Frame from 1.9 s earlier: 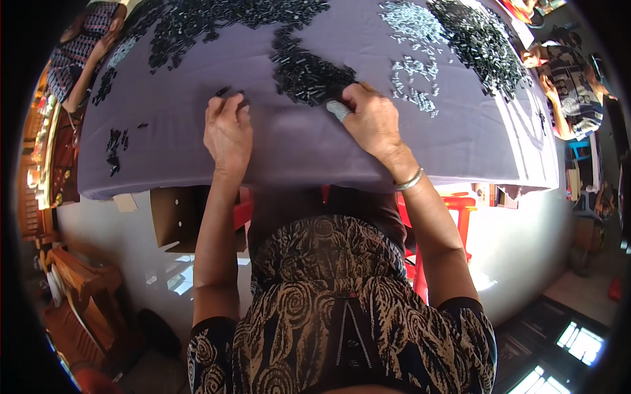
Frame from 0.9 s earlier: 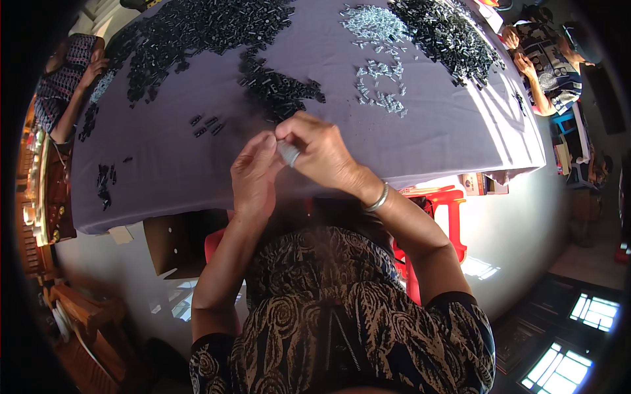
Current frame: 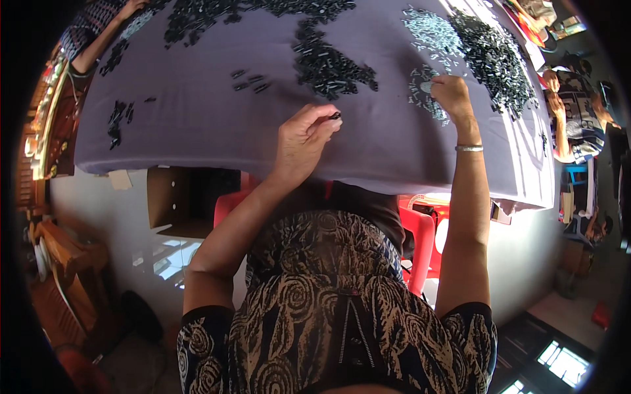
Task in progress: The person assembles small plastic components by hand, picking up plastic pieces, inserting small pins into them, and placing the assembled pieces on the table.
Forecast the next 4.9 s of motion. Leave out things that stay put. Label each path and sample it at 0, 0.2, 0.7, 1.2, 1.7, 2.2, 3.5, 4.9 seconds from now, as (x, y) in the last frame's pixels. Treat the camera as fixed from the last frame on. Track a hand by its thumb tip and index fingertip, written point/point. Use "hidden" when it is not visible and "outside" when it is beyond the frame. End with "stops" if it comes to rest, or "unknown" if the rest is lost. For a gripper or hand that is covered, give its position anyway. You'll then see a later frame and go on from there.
black plastic clip piece: (335, 115) (334, 115) (337, 116) (333, 119) (322, 106) (316, 103) (335, 117) (336, 116)
left hand: (336, 123)/(337, 113) (335, 124)/(336, 113) (337, 124)/(338, 112) (336, 126)/(338, 114) (323, 113)/(325, 103) (318, 110)/(318, 99) (335, 125)/(334, 114) (332, 123)/(334, 112)
right hand: (433, 86)/(428, 80) (401, 90)/(396, 88) (351, 113)/(347, 103) (341, 107)/(339, 103) (400, 81)/(397, 78) (353, 96)/(352, 86) (354, 113)/(346, 106) (349, 106)/(341, 102)

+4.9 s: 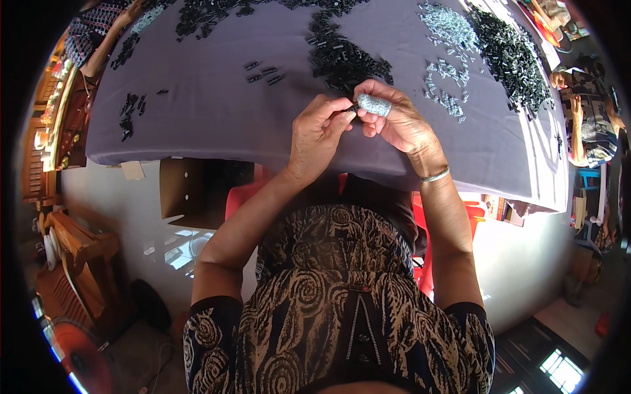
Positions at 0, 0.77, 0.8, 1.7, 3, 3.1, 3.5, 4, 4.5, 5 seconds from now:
black plastic clip piece: (353, 108) (358, 111) (357, 111) hidden hidden hidden (280, 80) stops
left hand: (349, 115)/(351, 104) (358, 119)/(358, 106) (359, 119)/(357, 106) (345, 109)/(350, 108) (282, 80)/(279, 72) (278, 82)/(276, 73) (279, 86)/(277, 75) (325, 98)/(325, 84) (349, 126)/(356, 109) (337, 111)/(341, 100)
right hand: (367, 99)/(358, 94) (372, 95)/(365, 131) (371, 97)/(364, 131) (342, 116)/(322, 129) (299, 149)/(321, 147) (304, 142)/(322, 139) (395, 81)/(401, 76) (394, 84)/(398, 81) (358, 120)/(353, 114) (421, 84)/(412, 71)

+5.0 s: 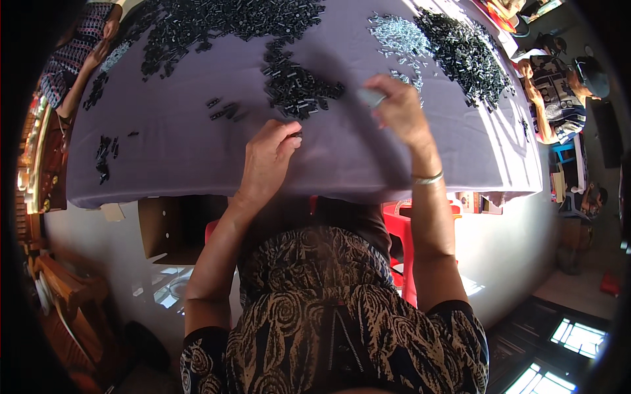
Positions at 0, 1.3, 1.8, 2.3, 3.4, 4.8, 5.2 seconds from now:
black plastic clip piece: (296, 135) (300, 127) (304, 128) (305, 128) (272, 114) (302, 125) (299, 126)
left hand: (297, 138)/(299, 127) (303, 132)/(304, 122) (304, 133)/(305, 123) (303, 133)/(305, 123) (274, 119)/(273, 110) (301, 132)/(300, 121) (300, 132)/(299, 121)
right hand: (375, 100)/(365, 88) (316, 117)/(315, 116) (313, 119)/(308, 115) (309, 108)/(308, 115) (371, 83)/(364, 76) (317, 120)/(310, 111) (325, 120)/(317, 113)

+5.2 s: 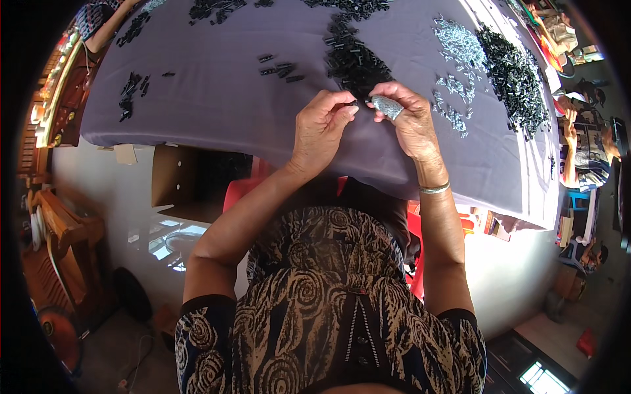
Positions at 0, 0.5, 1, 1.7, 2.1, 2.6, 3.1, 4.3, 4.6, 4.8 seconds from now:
black plastic clip piece: (352, 103) (341, 97) (341, 95) (340, 95) (342, 94) (339, 95) (340, 96) (350, 102) stops
left hand: (352, 109)/(353, 99) (342, 102)/(343, 93) (342, 101)/(342, 92) (342, 101)/(341, 91) (341, 101)/(342, 92) (342, 102)/(341, 92) (343, 101)/(341, 92) (352, 108)/(352, 99) stops
right hand: (378, 104)/(373, 95) (414, 102)/(404, 93) (406, 94)/(397, 81) (380, 83)/(381, 75) (373, 98)/(365, 87) (371, 100)/(367, 89) (368, 97)/(371, 94) (373, 100)/(369, 91) (368, 101)/(364, 95) (370, 101)/(364, 96)

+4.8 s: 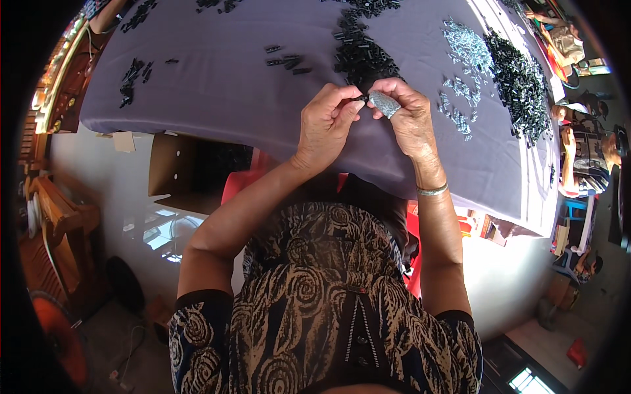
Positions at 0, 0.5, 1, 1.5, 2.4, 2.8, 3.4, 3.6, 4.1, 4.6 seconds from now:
black plastic clip piece: (361, 98) (362, 102) (362, 103) (357, 98) (360, 102) (358, 104) (364, 102) (365, 100) (372, 106) (374, 117)
left hand: (359, 103)/(360, 95) (360, 108)/(361, 98) (360, 107)/(363, 98) (355, 103)/(356, 95) (361, 109)/(361, 96) (356, 109)/(360, 98) (360, 107)/(362, 96) (361, 108)/(363, 96) (369, 113)/(370, 102) (374, 123)/(374, 108)
right hand: (376, 98)/(371, 93) (379, 103)/(370, 100) (382, 104)/(366, 97) (367, 97)/(361, 95) (369, 100)/(369, 102) (366, 100)/(359, 104) (390, 81)/(386, 114) (396, 83)/(384, 113) (395, 91)/(363, 127) (383, 100)/(363, 123)

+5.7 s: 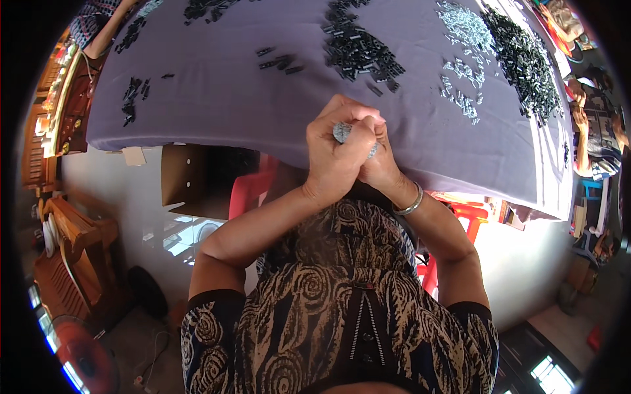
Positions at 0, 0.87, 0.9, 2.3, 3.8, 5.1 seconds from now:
left hand: (367, 123)/(378, 121) (346, 87)/(344, 79) (336, 76)/(334, 68) (248, 55)/(244, 48) (365, 96)/(368, 88) (368, 107)/(371, 95)
right hand: (342, 127)/(335, 132) (365, 83)/(360, 119) (362, 86)/(356, 122) (394, 91)/(401, 83) (463, 95)/(457, 83) (384, 100)/(380, 95)

